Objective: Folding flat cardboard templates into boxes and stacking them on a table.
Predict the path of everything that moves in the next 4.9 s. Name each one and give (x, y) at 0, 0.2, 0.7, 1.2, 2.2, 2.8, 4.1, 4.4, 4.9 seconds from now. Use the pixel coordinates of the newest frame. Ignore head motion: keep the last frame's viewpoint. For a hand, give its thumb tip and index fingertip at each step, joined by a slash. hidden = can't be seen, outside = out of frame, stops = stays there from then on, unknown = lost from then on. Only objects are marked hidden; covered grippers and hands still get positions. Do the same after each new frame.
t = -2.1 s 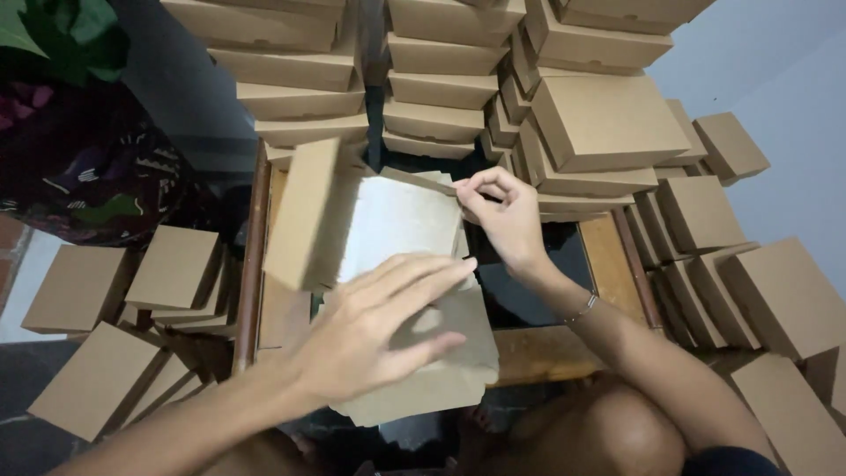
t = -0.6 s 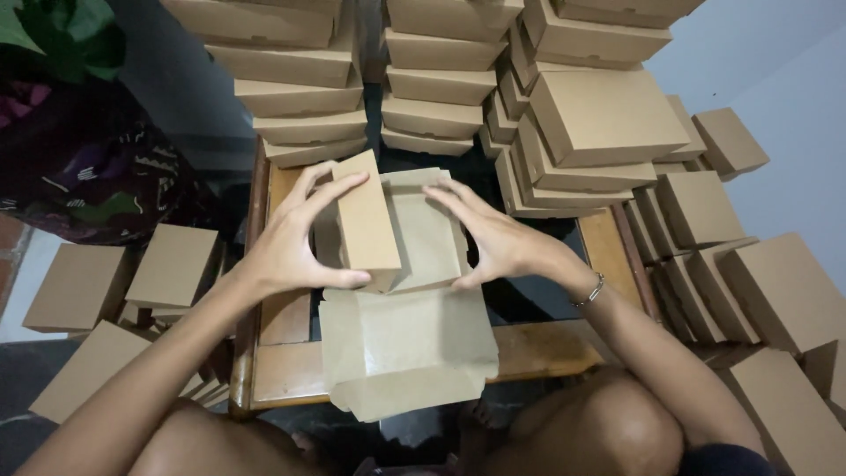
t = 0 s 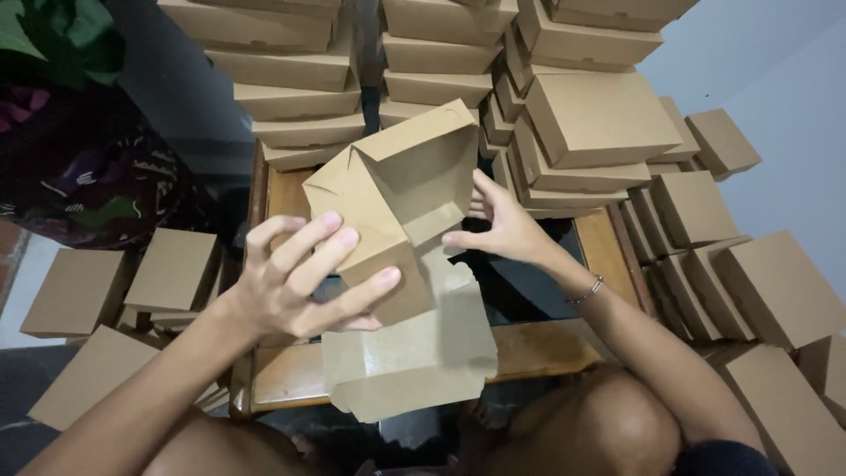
brown cardboard box: (394, 205) (393, 203) (405, 213) (418, 236) (414, 242) (417, 249) (421, 256) (423, 267) (394, 218)
left hand: (372, 324)/(395, 282) (374, 320)/(396, 284) (351, 279)/(324, 155) (390, 306)/(384, 191) (415, 325)/(394, 208) (412, 338)/(405, 225) (416, 354)/(404, 227) (377, 270)/(370, 154) (376, 214)/(337, 159)
right hand: (442, 242)/(443, 165) (448, 230)/(445, 170) (532, 291)/(483, 120) (469, 339)/(433, 171) (445, 353)/(441, 182) (448, 357)/(441, 185) (457, 366)/(442, 190) (494, 284)/(430, 176) (445, 217)/(445, 159)

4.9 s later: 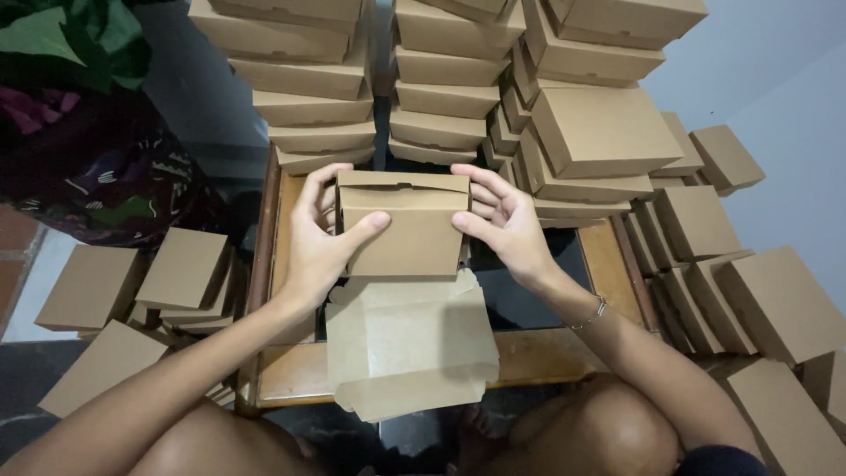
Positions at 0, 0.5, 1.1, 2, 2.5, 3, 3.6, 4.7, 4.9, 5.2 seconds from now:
left hand: (386, 217)/(350, 164) (392, 226)/(357, 166) (406, 262)/(378, 197) (383, 267)/(360, 210) (356, 287)/(364, 239) (383, 257)/(353, 197) (400, 246)/(368, 189) (396, 256)/(372, 215) (391, 235)/(346, 163) (414, 252)/(380, 193)
right hand: (452, 221)/(453, 166) (450, 213)/(458, 159) (425, 250)/(453, 188) (377, 265)/(361, 216) (389, 288)/(374, 198) (420, 267)/(407, 193) (396, 241)/(384, 192) (413, 250)/(409, 191) (420, 235)/(435, 182) (418, 250)/(460, 166)

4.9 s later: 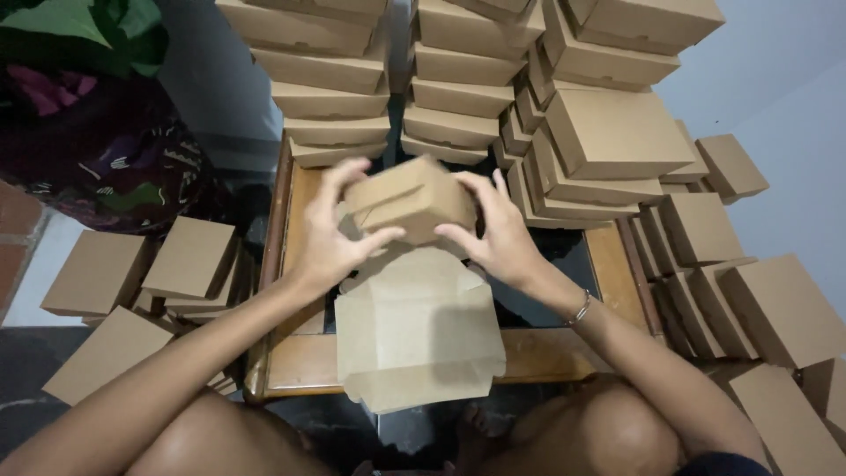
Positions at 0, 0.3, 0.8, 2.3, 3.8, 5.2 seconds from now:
brown cardboard box: (410, 202) (423, 214) (422, 218) (628, 98) (642, 106) (642, 106)
left hand: (405, 228)/(365, 154) (427, 246)/(394, 186) (416, 258)/(400, 212) (643, 143)/(625, 62) (409, 201)/(403, 169) (408, 210)/(407, 181)
right hand: (433, 229)/(450, 177) (430, 244)/(476, 162) (411, 247)/(403, 191) (711, 138)/(754, 103) (433, 223)/(440, 189) (437, 235)/(444, 199)

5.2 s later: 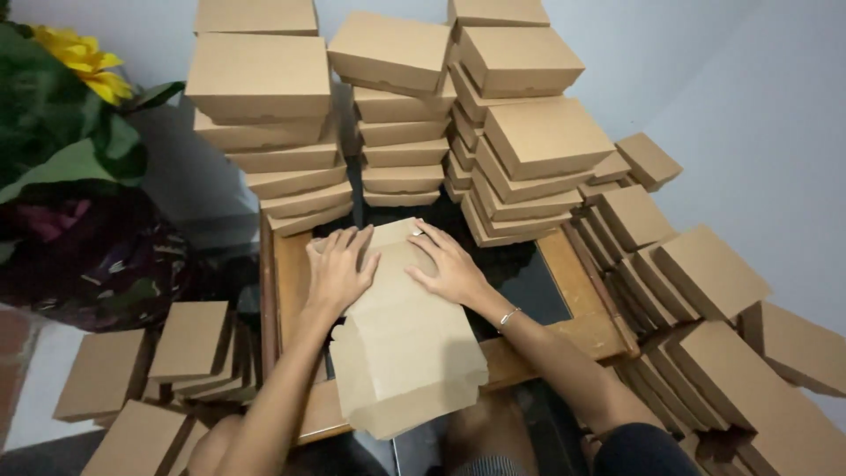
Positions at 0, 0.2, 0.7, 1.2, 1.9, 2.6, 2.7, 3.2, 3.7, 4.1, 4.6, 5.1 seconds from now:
flat cardboard box template: (400, 315) (400, 315) (410, 325) (413, 329) (413, 330) (414, 334) stops
left hand: (378, 255)/(373, 230) (373, 252)/(373, 230) (365, 258)/(378, 242) (370, 258)/(374, 242) (371, 260)/(376, 248) (377, 266)/(381, 266) (378, 268)/(383, 268) (388, 274)/(384, 265) (389, 276)/(383, 263) (352, 264)/(364, 229) (345, 248)/(358, 227) (361, 246)/(373, 241)
right hand: (406, 272)/(406, 240) (406, 272)/(407, 242) (409, 265)/(412, 236) (405, 269)/(408, 237) (409, 268)/(406, 241) (414, 262)/(404, 257) (411, 265)/(404, 258) (408, 271)/(407, 261) (407, 272)/(407, 265) (396, 274)/(397, 271) (370, 279)/(374, 272) (359, 290)/(369, 285)

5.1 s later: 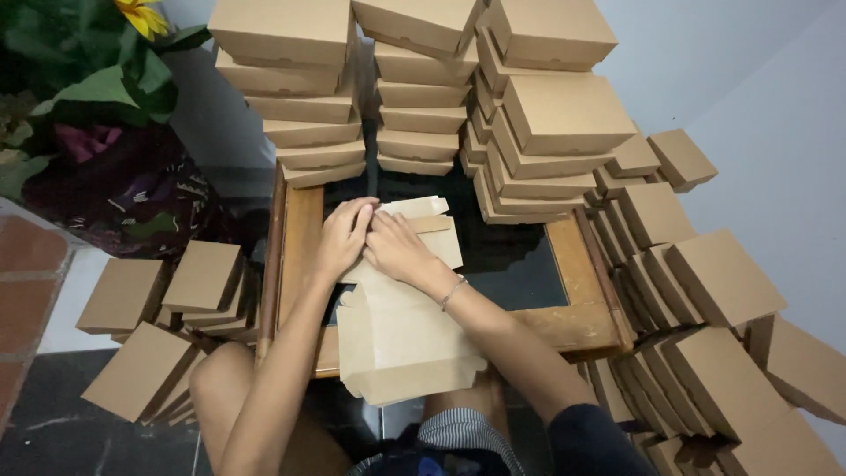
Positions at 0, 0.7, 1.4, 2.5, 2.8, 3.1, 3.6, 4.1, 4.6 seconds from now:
left hand: (367, 205)/(380, 201) (385, 226)/(385, 214) (388, 228)/(385, 221) (395, 235)/(384, 219) (386, 227)/(390, 221) (383, 225)/(389, 221) (380, 225)/(385, 222) (379, 229)/(382, 223) (366, 224)/(368, 226)
right hand: (361, 248)/(372, 246) (397, 240)/(397, 227) (430, 240)/(433, 224) (426, 238)/(448, 217) (427, 237)/(445, 215) (429, 235)/(443, 216) (438, 238)/(450, 216) (440, 249)/(449, 226) (436, 254)/(440, 238)

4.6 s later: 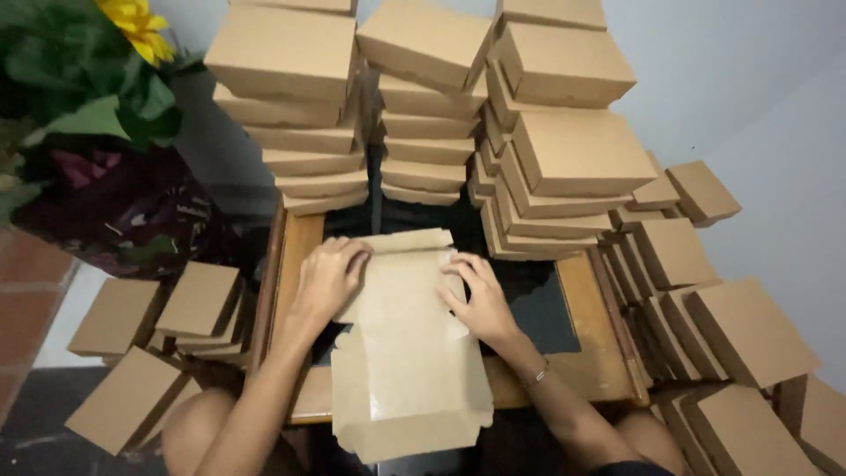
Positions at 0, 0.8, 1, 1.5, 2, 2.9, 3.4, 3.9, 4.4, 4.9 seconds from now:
flat cardboard box template: (403, 336) (409, 325) (399, 289) (397, 289) (396, 304) (400, 311) (401, 315) stops
left hand: (366, 256)/(369, 258) (375, 264)/(368, 241) (363, 219)/(354, 211) (384, 220)/(372, 218) (315, 228)/(392, 233) (406, 299)/(420, 282) (424, 304)/(421, 265) (422, 307)/(423, 264) (420, 307)/(419, 263) (420, 310)/(423, 273)
right hand: (438, 291)/(443, 275) (454, 274)/(477, 235) (450, 278)/(469, 244) (403, 326)/(405, 279) (403, 332)/(407, 282) (394, 327)/(416, 306) (410, 338)/(416, 320) (412, 343)/(417, 317) (407, 355)/(415, 309) (424, 329)/(420, 289)

